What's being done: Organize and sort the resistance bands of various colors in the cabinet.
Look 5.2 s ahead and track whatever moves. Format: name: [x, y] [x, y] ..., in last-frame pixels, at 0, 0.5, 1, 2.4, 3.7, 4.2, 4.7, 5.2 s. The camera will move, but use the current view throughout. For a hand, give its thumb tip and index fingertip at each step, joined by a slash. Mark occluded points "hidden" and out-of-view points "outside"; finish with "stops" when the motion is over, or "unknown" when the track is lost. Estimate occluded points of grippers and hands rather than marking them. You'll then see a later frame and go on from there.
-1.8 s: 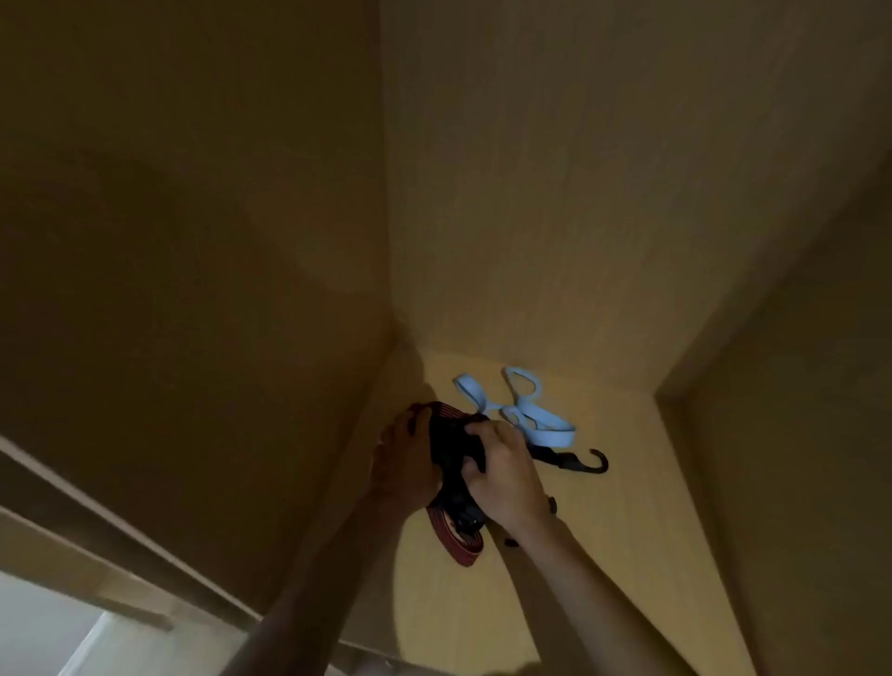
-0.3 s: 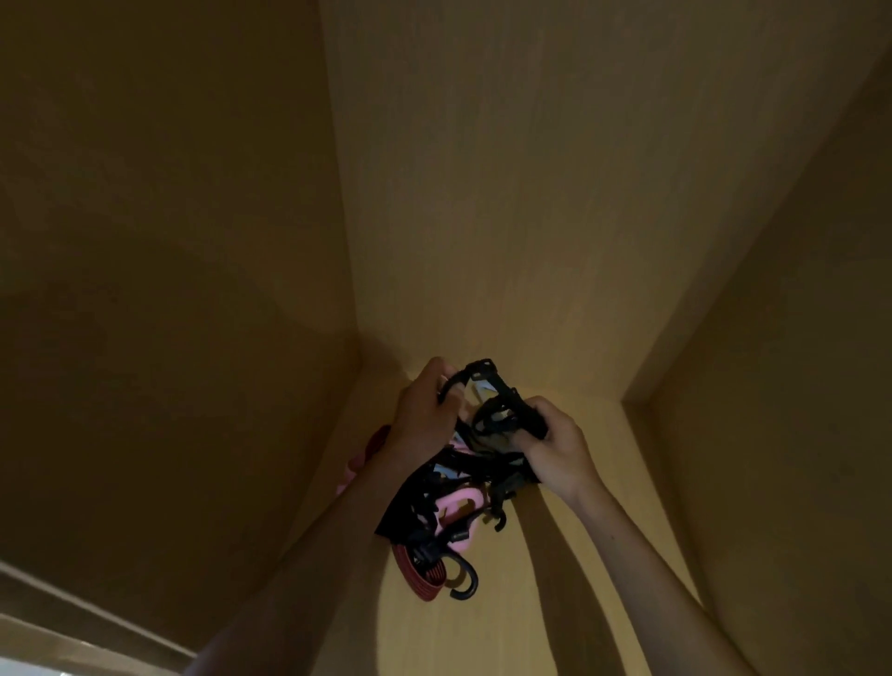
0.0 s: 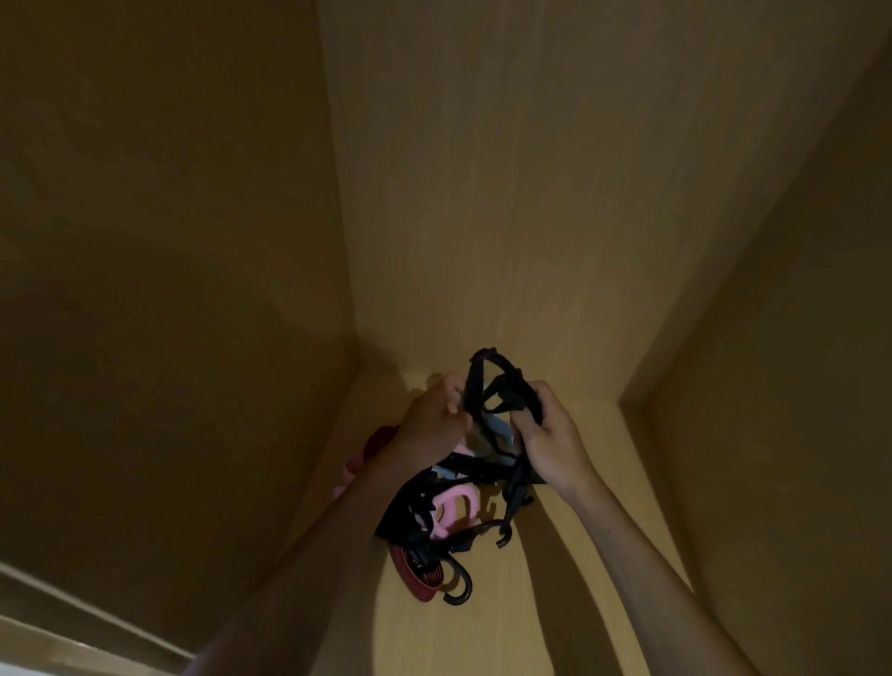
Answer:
black hooked strap: [502, 411] [556, 435] [557, 470] [659, 495] [679, 507] [700, 552] [677, 547] [691, 594]
left hand: [463, 413]/[475, 401] [484, 523]/[488, 531] [484, 500]/[488, 509] [518, 428]/[529, 413] [511, 431]/[531, 417] [499, 453]/[507, 454] [475, 458]/[477, 465] [415, 443]/[417, 456]
right hand: [509, 397]/[504, 400] [542, 412]/[536, 409] [518, 444]/[517, 440] [552, 433]/[543, 440] [553, 493]/[546, 489] [669, 572]/[692, 563] [662, 614]/[678, 576] [571, 509]/[589, 477]

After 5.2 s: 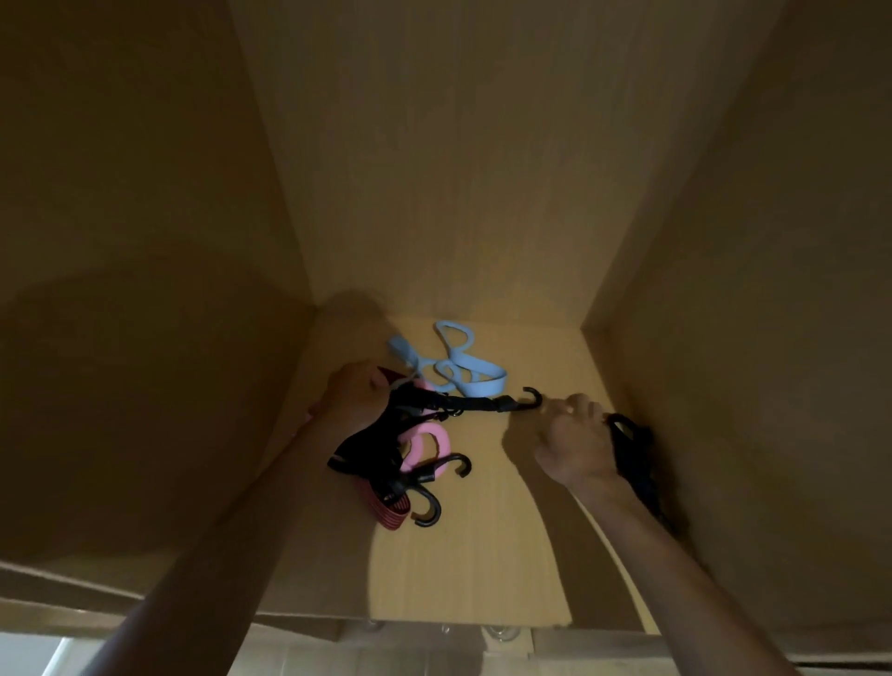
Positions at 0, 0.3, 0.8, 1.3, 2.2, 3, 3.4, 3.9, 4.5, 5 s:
black hooked strap: [446, 403] [446, 403] [446, 403] [399, 385] [421, 418] [410, 325] [416, 334] [431, 344] [428, 329] [456, 365]
left hand: [377, 383]/[382, 396] [357, 416]/[371, 398] [377, 426]/[386, 403] [380, 416]/[368, 376] [388, 459]/[403, 424] [425, 355]/[418, 333] [449, 369]/[453, 347] [422, 323]/[432, 309] [421, 304]/[419, 280] [408, 326]/[416, 318]
right hand: [536, 431]/[554, 401] [420, 435]/[409, 406] [428, 410]/[428, 411] [445, 339]/[439, 347] [428, 421]/[425, 408] [449, 322]/[442, 324] [448, 329]/[434, 317] [427, 395]/[437, 386] [430, 369]/[426, 361] [459, 400]/[476, 412]

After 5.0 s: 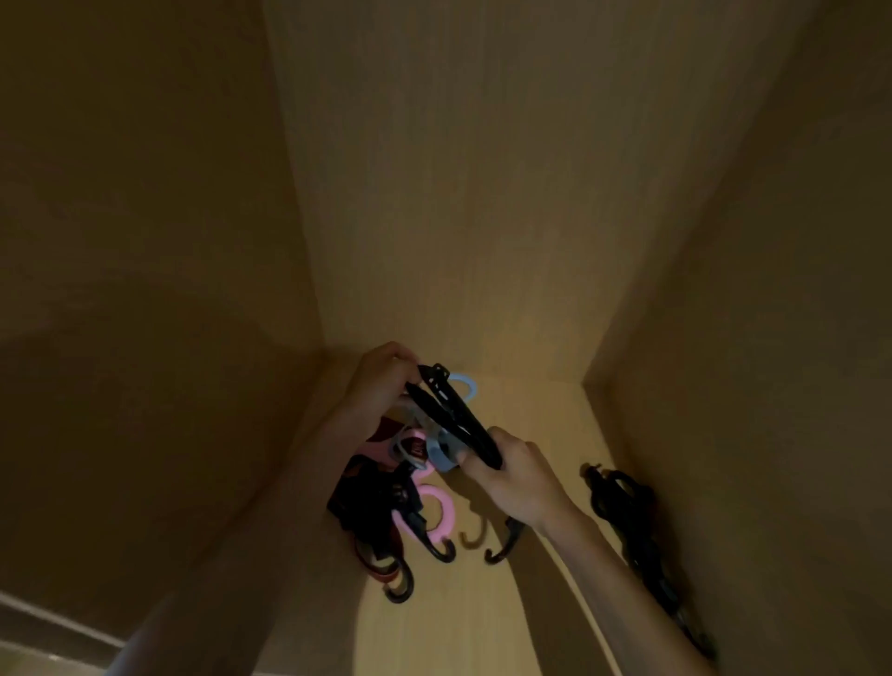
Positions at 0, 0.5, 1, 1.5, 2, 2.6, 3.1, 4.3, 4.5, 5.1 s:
black hooked strap: [459, 418] [639, 469] [621, 479] [643, 521] [643, 521] [643, 521] [643, 521] [643, 521] [643, 521] hidden
black hooked strap: [374, 499] [374, 499] [374, 499] [385, 489] [402, 453] [439, 429] [446, 426] [480, 454] [576, 445] [619, 502]
left hand: [413, 376]/[421, 369] [454, 415]/[453, 421] [399, 437]/[407, 436] [374, 463]/[389, 428] [385, 450]/[386, 444] [434, 443]/[423, 426] [425, 414]/[428, 406] [438, 434]/[443, 404] [441, 429]/[442, 415] [391, 437]/[396, 432]
right hand: [459, 450]/[475, 463] [641, 481]/[654, 504] [592, 497]/[634, 474] [393, 511]/[397, 482] [409, 471]/[423, 456] [440, 412]/[438, 412] [440, 453]/[455, 432] [484, 472]/[493, 495] [578, 459]/[584, 477] [629, 529]/[650, 528]

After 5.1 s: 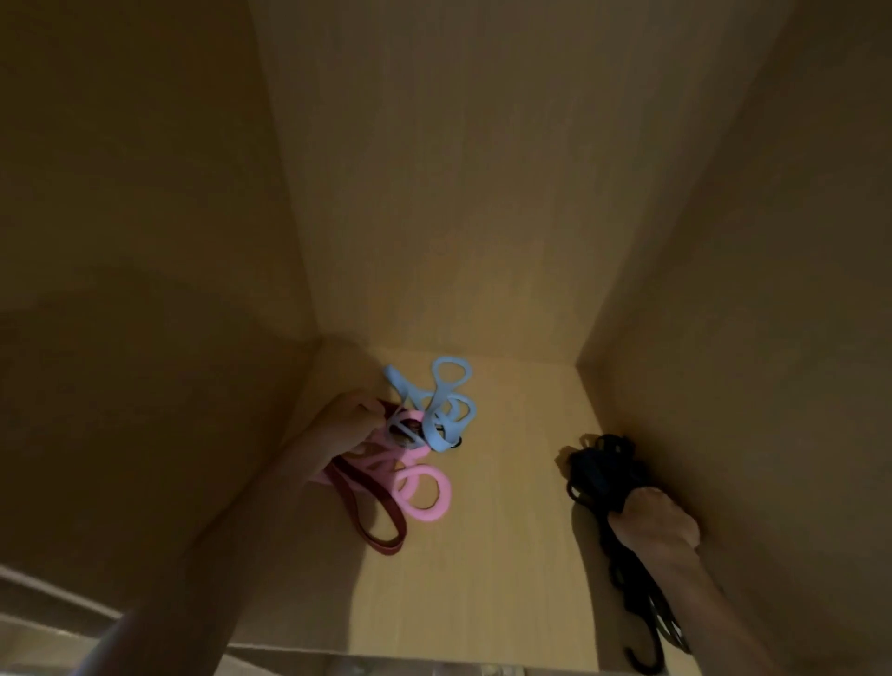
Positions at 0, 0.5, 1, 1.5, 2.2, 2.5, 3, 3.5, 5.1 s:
black hooked strap: [606, 481] [578, 469] [591, 491] stops
red striped strap: [365, 499] [365, 499] [365, 499] [331, 418] [341, 368] [343, 366] [367, 415] [492, 466] [518, 527]
pink resistance band: [401, 474] [401, 474] [401, 474] [401, 474] [401, 474] [401, 474] [401, 474] [401, 474] [366, 478]
left hand: [380, 421]/[385, 416] [340, 433]/[330, 428] [342, 436]/[310, 430] [319, 384]/[320, 355] [336, 377]/[337, 371] [353, 378]/[355, 363] [374, 377]/[379, 347] [396, 407]/[395, 403] [368, 459]/[378, 473]
right hand: [616, 507]/[637, 506] [557, 470]/[580, 437] [495, 468]/[503, 444] [366, 431]/[369, 386] [380, 363]/[370, 357] [371, 364]/[362, 362] [345, 460]/[359, 434] [475, 458]/[472, 461] [456, 476]/[472, 438]

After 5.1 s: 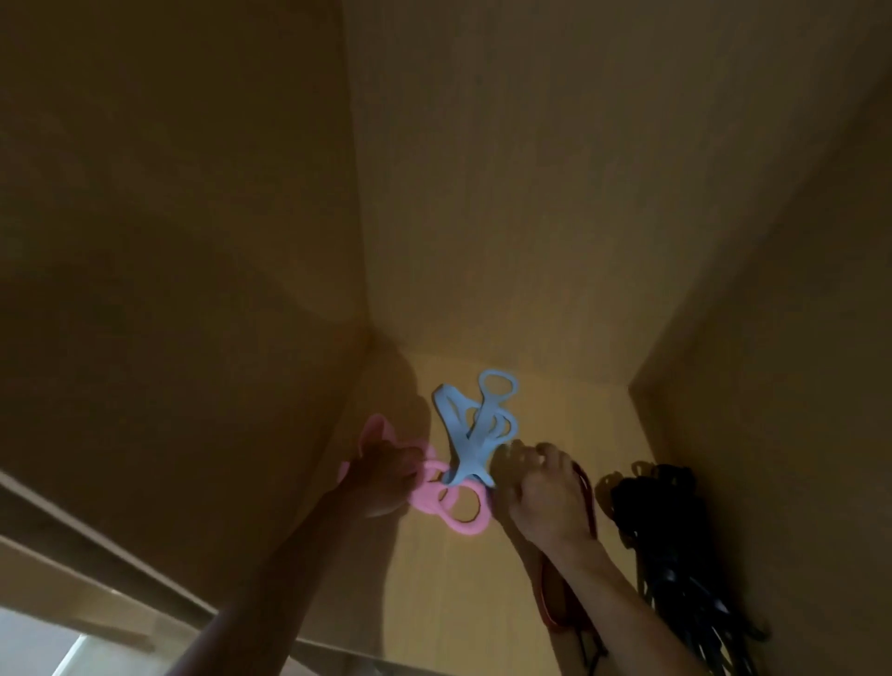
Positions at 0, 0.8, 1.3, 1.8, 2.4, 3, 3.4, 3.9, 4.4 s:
pink resistance band: [421, 485] [414, 481] [409, 478] [367, 451] [341, 451] [359, 485] stops
light blue resistance band: [475, 429] [475, 428] [474, 441] [463, 442] [474, 453] [482, 454] [482, 443] [504, 418] [498, 440]
right hand: [506, 492]/[524, 455] [504, 454]/[487, 441] [502, 451]/[482, 431] [499, 456]/[479, 438] [492, 475]/[470, 452] [525, 418]/[510, 412] [478, 430]/[480, 387] [500, 407]/[496, 401] [505, 401]/[496, 414]

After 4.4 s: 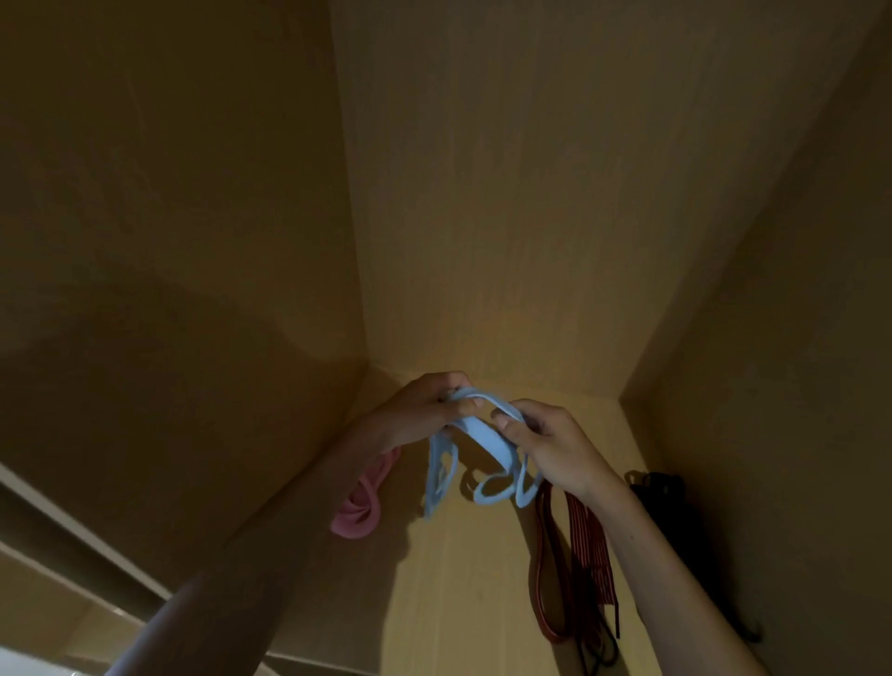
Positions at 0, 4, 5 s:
pink resistance band: [361, 500] [357, 469] [374, 500]
light blue resistance band: [481, 439] [500, 548] [487, 500]
left hand: [487, 401]/[473, 408] [432, 488]/[427, 456] [470, 449]/[464, 434]
right hand: [495, 412]/[488, 425] [516, 488]/[521, 474] [480, 484]/[475, 488]

